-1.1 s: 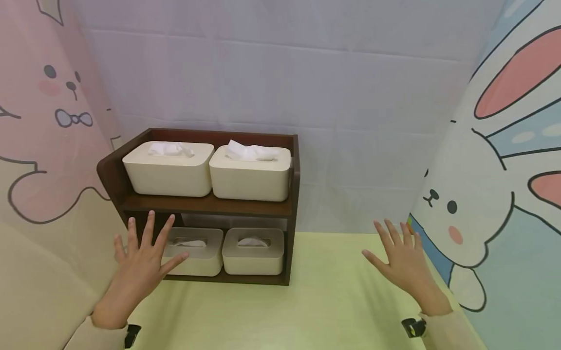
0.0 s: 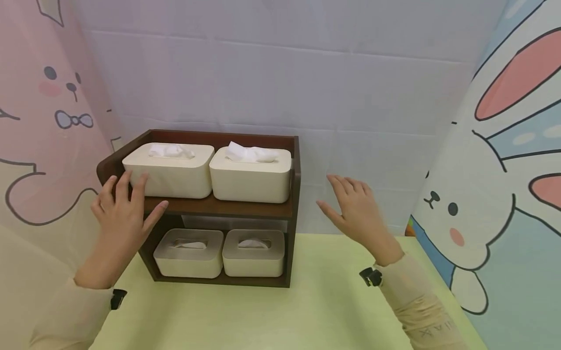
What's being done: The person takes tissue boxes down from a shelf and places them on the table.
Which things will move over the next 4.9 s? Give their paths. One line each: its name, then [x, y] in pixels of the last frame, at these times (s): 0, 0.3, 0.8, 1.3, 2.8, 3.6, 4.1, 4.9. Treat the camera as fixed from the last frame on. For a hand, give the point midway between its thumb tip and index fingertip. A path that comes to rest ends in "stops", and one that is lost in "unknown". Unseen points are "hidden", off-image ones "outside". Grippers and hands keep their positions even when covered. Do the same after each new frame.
dark wooden two-tier shelf: [210, 208] [210, 208] [210, 208] [210, 207] [210, 206] [220, 207] [230, 208] [247, 208]
left hand: [154, 189] [141, 174] [119, 167] [109, 165] [111, 167] [122, 167] [133, 167] [153, 168]
right hand: [322, 190] [303, 179] [289, 170] [293, 170] [293, 171] [304, 171] [316, 171] [336, 172]

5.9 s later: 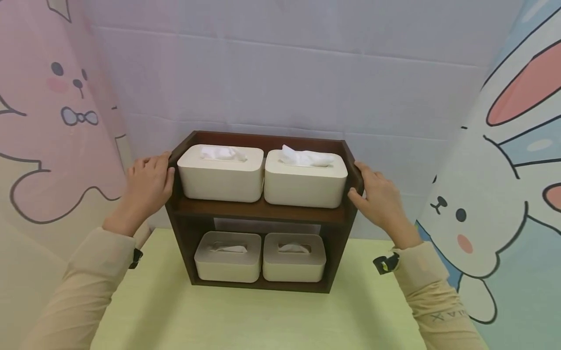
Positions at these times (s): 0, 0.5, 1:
left hand: [170, 160] [178, 149] [176, 148]
right hand: [353, 176] [353, 175] [341, 166]

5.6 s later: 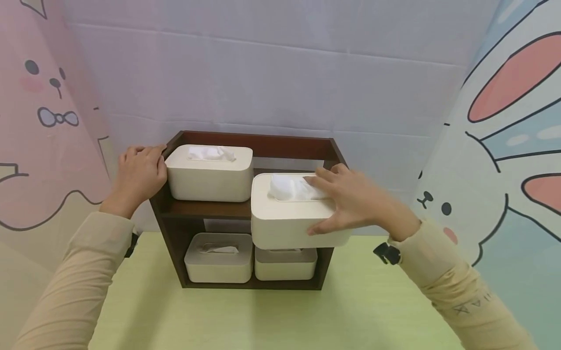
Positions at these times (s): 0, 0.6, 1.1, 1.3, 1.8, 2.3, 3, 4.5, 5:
cream tissue box: [301, 209] [314, 243] [333, 265] [341, 274] [362, 291] [376, 299] [374, 282] [361, 267] [363, 264]
right hand: [307, 205] [320, 240] [337, 263] [346, 271] [364, 288] [378, 293] [375, 280] [363, 264] [364, 263]

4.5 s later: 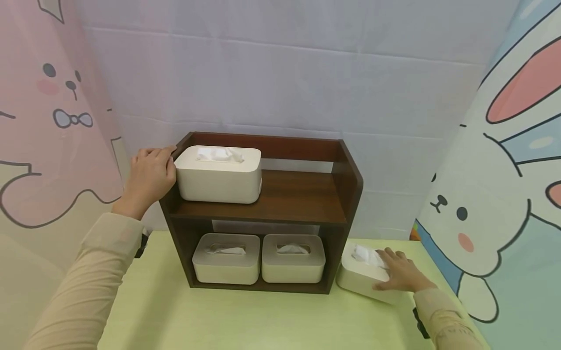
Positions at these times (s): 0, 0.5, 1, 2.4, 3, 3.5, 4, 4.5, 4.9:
right hand: [373, 269] [374, 268] [381, 265] [382, 225] [379, 197] [374, 169] [344, 158] [298, 168] [273, 170]

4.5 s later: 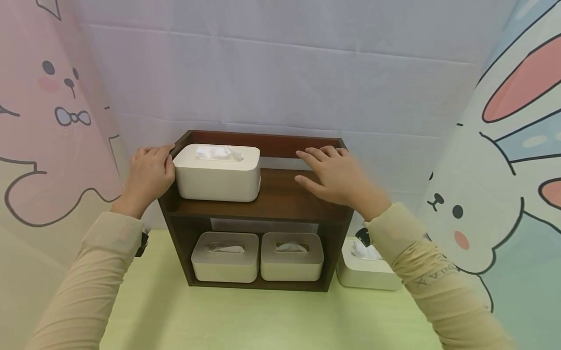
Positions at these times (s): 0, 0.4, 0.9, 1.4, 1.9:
right hand: [296, 166] [272, 169] [249, 165] [237, 163] [229, 163]

